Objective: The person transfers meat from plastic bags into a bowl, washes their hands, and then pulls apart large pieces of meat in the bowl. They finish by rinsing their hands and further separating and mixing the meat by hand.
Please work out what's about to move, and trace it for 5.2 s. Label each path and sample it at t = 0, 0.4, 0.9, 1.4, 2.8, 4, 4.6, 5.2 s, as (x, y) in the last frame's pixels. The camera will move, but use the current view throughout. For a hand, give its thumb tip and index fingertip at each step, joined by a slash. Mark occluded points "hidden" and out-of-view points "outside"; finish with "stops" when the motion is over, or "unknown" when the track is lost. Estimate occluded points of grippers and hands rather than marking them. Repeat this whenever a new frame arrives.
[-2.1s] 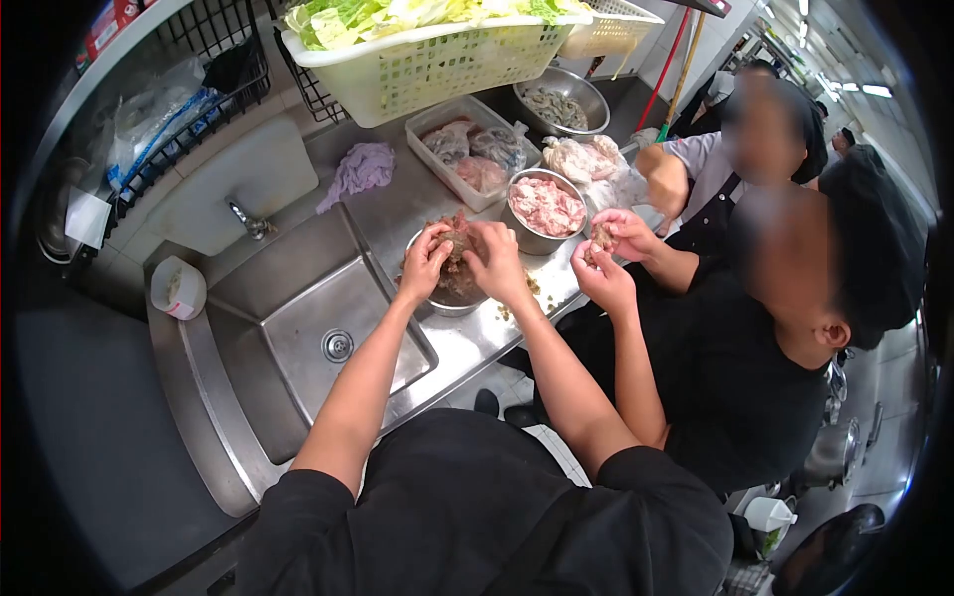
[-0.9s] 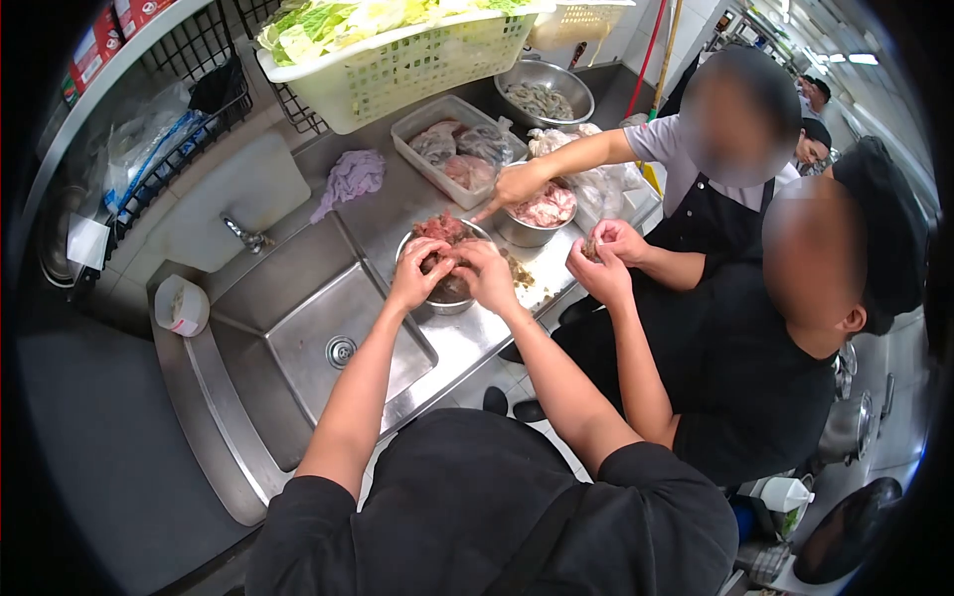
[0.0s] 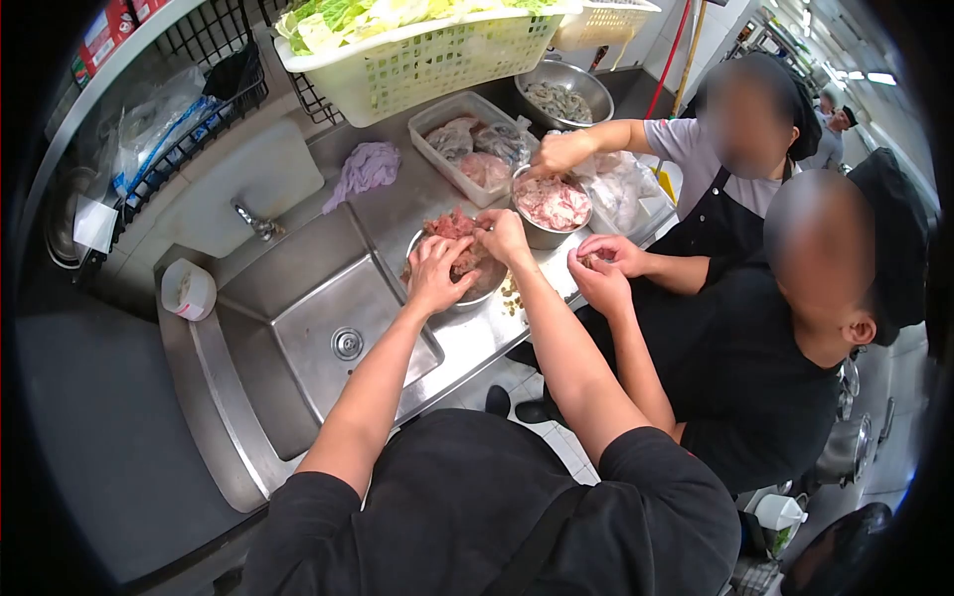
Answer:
left hand: (478, 275)/(467, 243) (478, 276)/(467, 244) (476, 277)/(464, 251) (476, 276)/(463, 254) (473, 269)/(465, 252) (509, 254)/(497, 221) (433, 234)/(420, 221) (440, 292)/(436, 268)
right hand: (477, 230)/(480, 218) (478, 234)/(482, 225) (482, 231)/(489, 228) (525, 229)/(516, 219) (530, 291)/(527, 284) (490, 291)/(494, 304) (495, 290)/(498, 296) (497, 283)/(496, 291)

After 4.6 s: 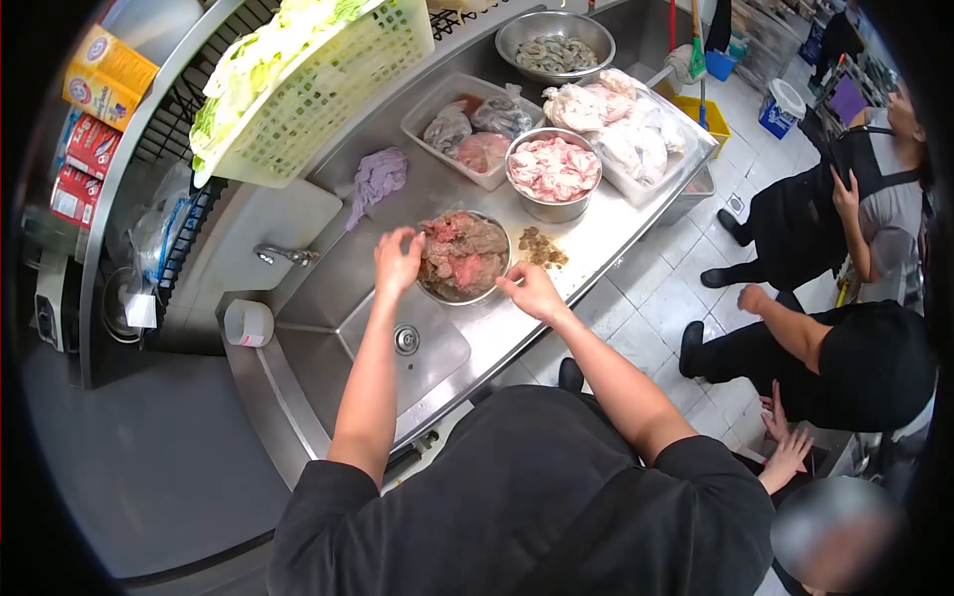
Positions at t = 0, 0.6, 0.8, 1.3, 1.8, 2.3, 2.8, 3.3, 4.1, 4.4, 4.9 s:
left hand: (423, 238)/(412, 227) (439, 294)/(433, 272) (438, 278)/(432, 255) (451, 304)/(456, 288) (463, 296)/(447, 261) (464, 293)/(461, 265) (451, 285)/(451, 265) (445, 281)/(442, 264) (429, 248)/(433, 237) (438, 257)/(437, 239) (443, 259)/(438, 240)
right hand: (498, 282)/(508, 285) (504, 272)/(507, 280) (505, 271)/(509, 280) (504, 272)/(510, 280) (505, 269)/(512, 282) (504, 272)/(497, 256) (476, 298)/(481, 275) (471, 271)/(477, 264) (446, 255)/(443, 236) (454, 253)/(455, 239) (439, 243)/(444, 240)

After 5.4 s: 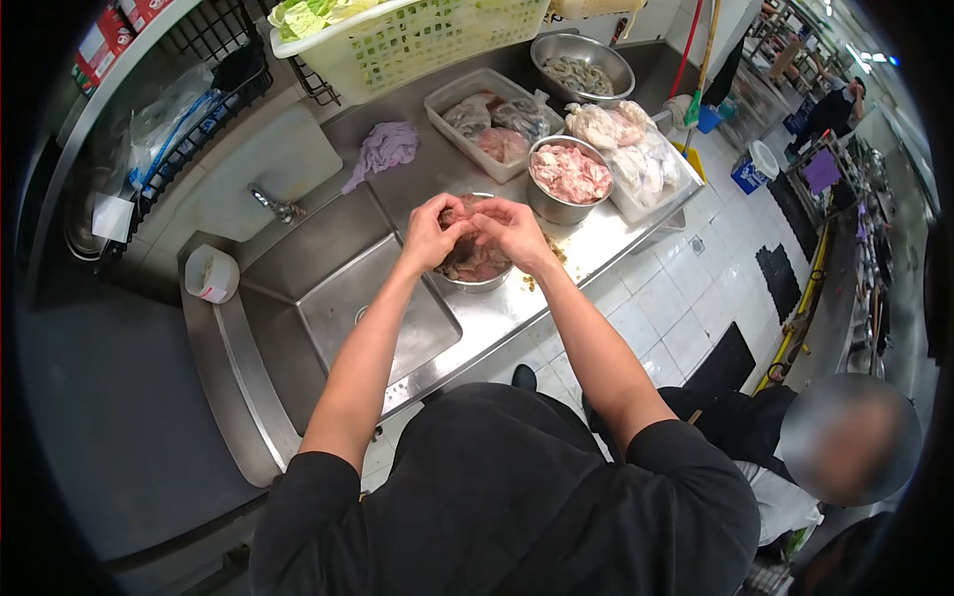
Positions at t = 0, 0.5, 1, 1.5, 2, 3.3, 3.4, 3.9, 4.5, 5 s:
clump of red-brown sliced meat: (473, 241) (482, 238) (485, 234) (475, 235) (480, 240) (455, 249) stops
left hand: (469, 224)/(457, 216) (473, 221)/(467, 217) (480, 229)/(471, 220) (462, 224)/(463, 192) (461, 219)/(457, 200) (353, 308)/(358, 303) (342, 289)/(347, 283) (301, 213)/(303, 210) (327, 225)/(334, 223) (315, 228)/(324, 224)
right hand: (478, 217)/(474, 210) (505, 210)/(507, 206) (508, 224)/(509, 205) (489, 216)/(494, 200) (515, 171)/(517, 151) (481, 199)/(479, 194) (486, 184)/(487, 175) (468, 277)/(470, 277) (312, 228)/(312, 229) (312, 247)/(316, 237)

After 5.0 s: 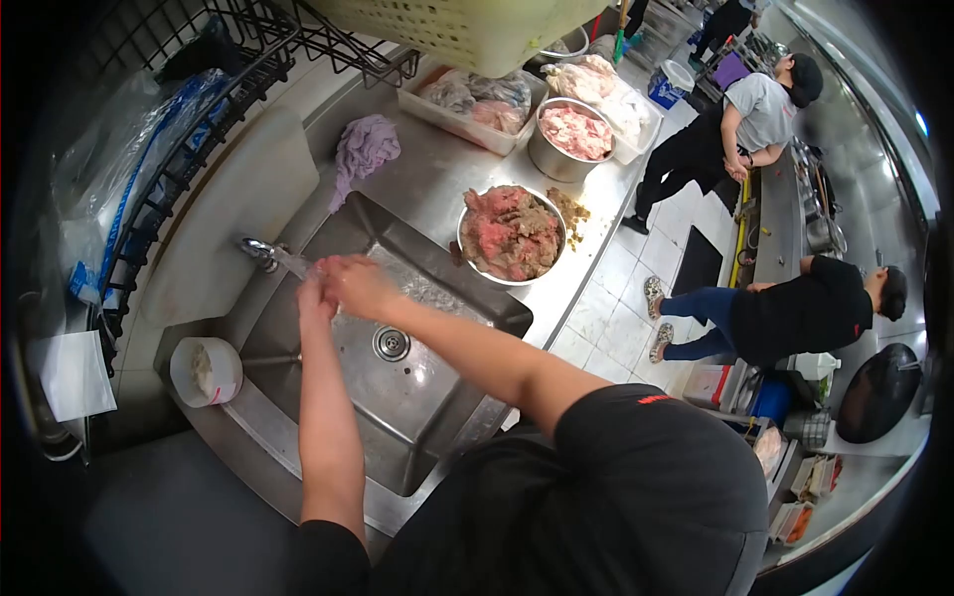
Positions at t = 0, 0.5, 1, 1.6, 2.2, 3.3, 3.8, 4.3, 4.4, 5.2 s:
clump of red-brown sliced meat: (510, 232) (510, 232) (500, 235) (493, 227) (488, 232) (489, 242) (490, 245) (495, 247) (495, 250) (506, 248)
left hand: (313, 263)/(321, 255) (318, 257)/(321, 256) (281, 219)/(282, 236) (513, 266)/(490, 226) (511, 221)/(494, 205) (514, 221)/(503, 218) (514, 222)/(500, 214) (507, 220)/(497, 216) (507, 219)/(498, 217) (546, 241)/(532, 216)
right hand: (339, 285)/(337, 272) (429, 279)/(426, 270) (515, 222)/(511, 203) (533, 253)/(527, 217) (544, 249)/(541, 223) (511, 218)/(497, 201) (509, 224)/(496, 193) (522, 227)/(516, 200) (526, 227)/(516, 201) (536, 226)/(529, 212)

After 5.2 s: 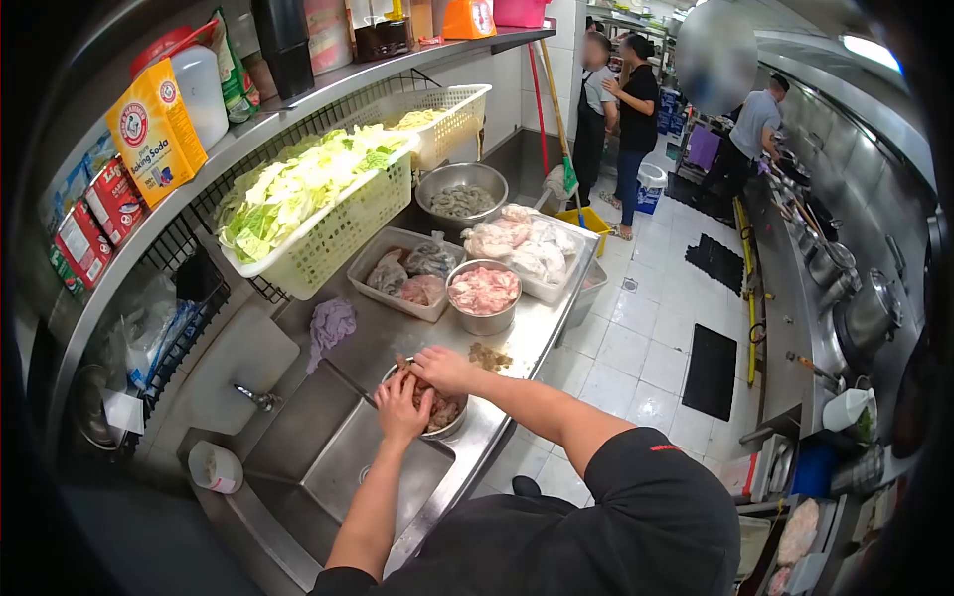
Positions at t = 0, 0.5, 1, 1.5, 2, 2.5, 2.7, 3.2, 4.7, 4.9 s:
left hand: (428, 393)/(414, 374) (433, 397)/(416, 384) (432, 394)/(417, 373) (430, 393)/(421, 364) (435, 398)/(428, 379) (447, 406)/(432, 373) (443, 403)/(432, 381) (433, 397)/(425, 387) (407, 387)/(400, 376) (420, 377)/(408, 362)
right hand: (427, 381)/(419, 371) (434, 387)/(430, 377) (433, 363)/(426, 355) (455, 397)/(440, 384) (443, 392)/(438, 386) (441, 390)/(428, 374) (449, 397)/(432, 379) (443, 365)/(440, 361) (438, 391)/(425, 383) (445, 388)/(437, 383)

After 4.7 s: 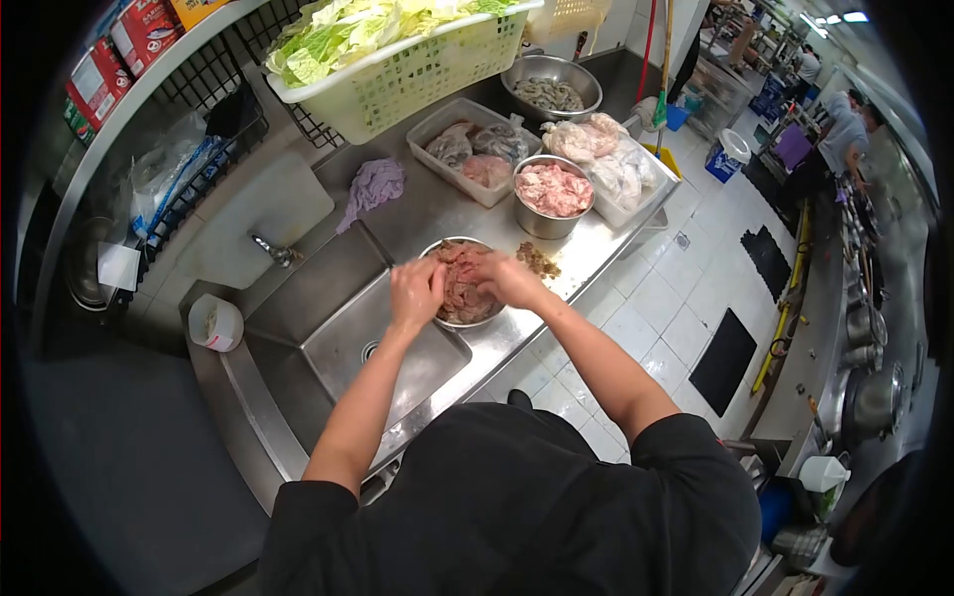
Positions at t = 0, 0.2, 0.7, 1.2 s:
left hand: (448, 271)/(443, 257) (464, 263)/(454, 243) (496, 280)/(485, 245) (459, 255)/(445, 231)
right hand: (479, 284)/(468, 272) (488, 284)/(480, 275) (506, 298)/(505, 311) (489, 301)/(490, 310)

